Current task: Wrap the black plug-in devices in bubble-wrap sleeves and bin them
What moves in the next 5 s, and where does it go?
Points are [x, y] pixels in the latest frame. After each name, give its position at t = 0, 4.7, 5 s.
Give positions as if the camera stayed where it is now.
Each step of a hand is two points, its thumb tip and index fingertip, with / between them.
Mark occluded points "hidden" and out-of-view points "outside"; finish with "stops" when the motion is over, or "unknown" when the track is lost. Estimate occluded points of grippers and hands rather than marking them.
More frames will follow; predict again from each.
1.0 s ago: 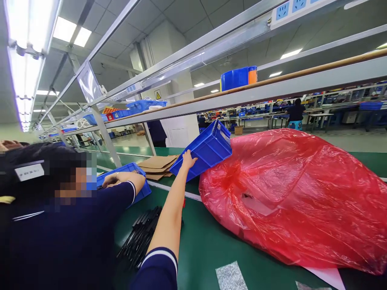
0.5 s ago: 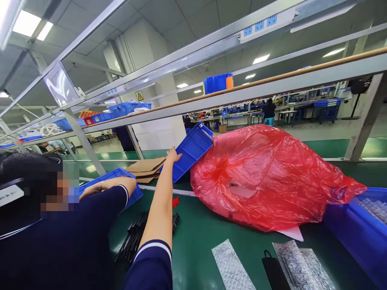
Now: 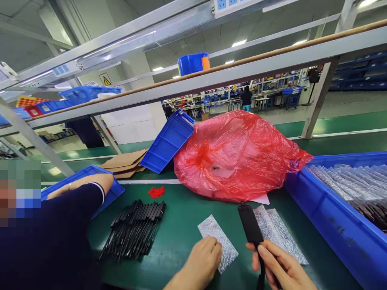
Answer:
bubble-wrap sleeve: hidden [198, 239] [209, 239]
left hand: [216, 251]/[218, 254] [211, 254]/[209, 257] [221, 258]/[221, 262]

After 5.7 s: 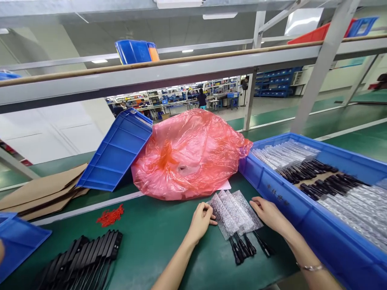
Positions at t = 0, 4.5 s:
left hand: [214, 206]/[211, 212] [173, 252]/[183, 245]
right hand: [251, 202]/[249, 203] [243, 235]/[234, 247]

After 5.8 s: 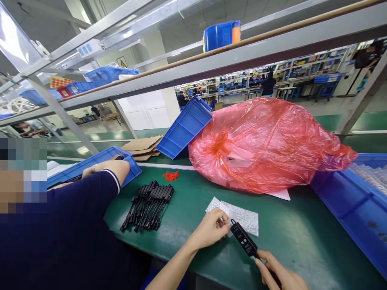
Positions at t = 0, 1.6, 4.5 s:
bubble-wrap sleeve: [218, 211] [305, 231] hidden
left hand: [227, 227]/[226, 228] [261, 243]/[262, 239] [182, 224]/[184, 223]

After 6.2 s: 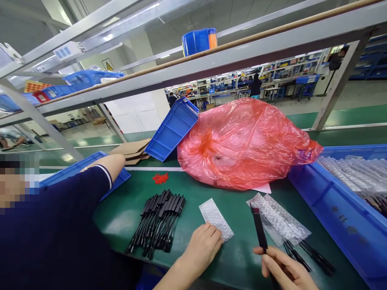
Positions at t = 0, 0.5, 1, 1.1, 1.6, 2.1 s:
black plug-in device: hidden hidden [237, 242] [236, 239] [262, 222] [263, 219]
bubble-wrap sleeve: [216, 219] [209, 216] [214, 212] [211, 214] [259, 218] [260, 217]
left hand: [217, 239]/[219, 240] [217, 231]/[217, 232] [219, 231]/[222, 234] [217, 230]/[220, 232] [252, 232]/[255, 233] [250, 204]/[243, 199]

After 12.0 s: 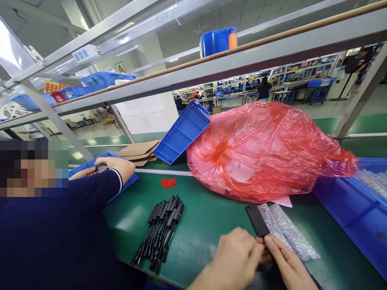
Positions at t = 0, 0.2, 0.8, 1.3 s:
black plug-in device: [258, 221] [286, 220] [276, 231] [258, 236]
bubble-wrap sleeve: hidden hidden [227, 211] [216, 230]
left hand: [252, 236]/[252, 240] [228, 180]/[234, 176] [208, 195]/[206, 201] [227, 251]/[228, 248]
right hand: [264, 240]/[254, 244] [293, 240]/[276, 242] [285, 257]/[270, 269] [259, 261]/[259, 269]

